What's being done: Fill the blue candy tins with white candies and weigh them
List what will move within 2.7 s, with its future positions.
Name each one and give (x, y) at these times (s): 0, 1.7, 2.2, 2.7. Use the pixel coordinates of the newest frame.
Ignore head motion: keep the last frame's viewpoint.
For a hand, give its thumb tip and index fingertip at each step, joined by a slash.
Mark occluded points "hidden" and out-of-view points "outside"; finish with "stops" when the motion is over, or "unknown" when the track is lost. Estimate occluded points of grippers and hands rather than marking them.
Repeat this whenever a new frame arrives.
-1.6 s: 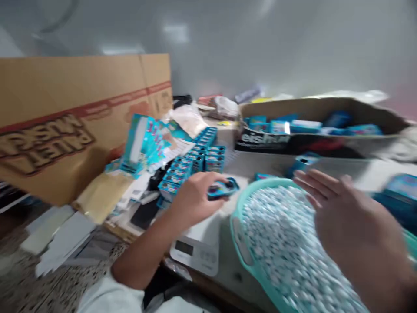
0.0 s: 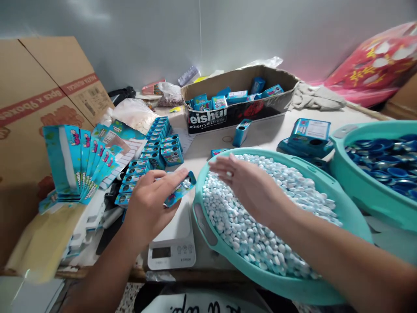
blue candy tin: (180, 189) (165, 200) (167, 202) (169, 205)
left hand: (179, 188)/(189, 171) (168, 202)/(166, 197) (175, 209)/(169, 194) (170, 209)/(178, 191)

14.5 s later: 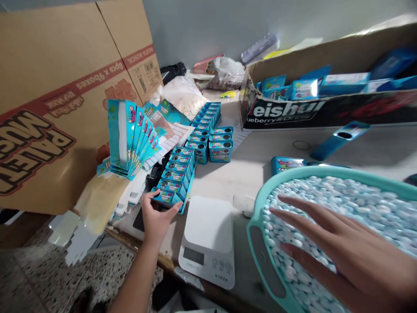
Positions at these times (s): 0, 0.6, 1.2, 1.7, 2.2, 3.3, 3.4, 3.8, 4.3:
blue candy tin: (166, 199) (166, 206) (175, 205) (182, 205) (181, 211) stops
handful of blue round lids: hidden hidden hidden hidden hidden (334, 255) (324, 241) (402, 243) (416, 251)
blue round lid: hidden hidden hidden hidden hidden (296, 221) (274, 209) (172, 151) (177, 153)
left hand: (178, 200)/(160, 192) (184, 215)/(156, 192) unknown
right hand: (283, 244)/(266, 210) (308, 220)/(295, 192) unknown

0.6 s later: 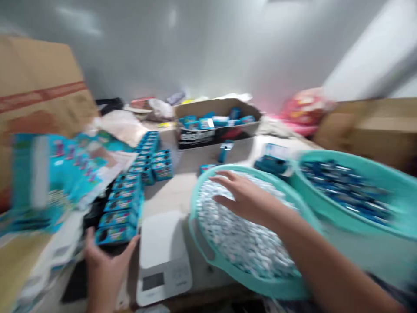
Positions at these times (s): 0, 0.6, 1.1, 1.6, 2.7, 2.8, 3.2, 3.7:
blue candy tin: (115, 236) (127, 231) (134, 227) (133, 230) stops
handful of blue round lids: hidden hidden hidden hidden (219, 207) (216, 202) (234, 189) (235, 190)
blue round lid: hidden hidden hidden hidden (204, 196) (193, 194) (116, 173) (122, 176)

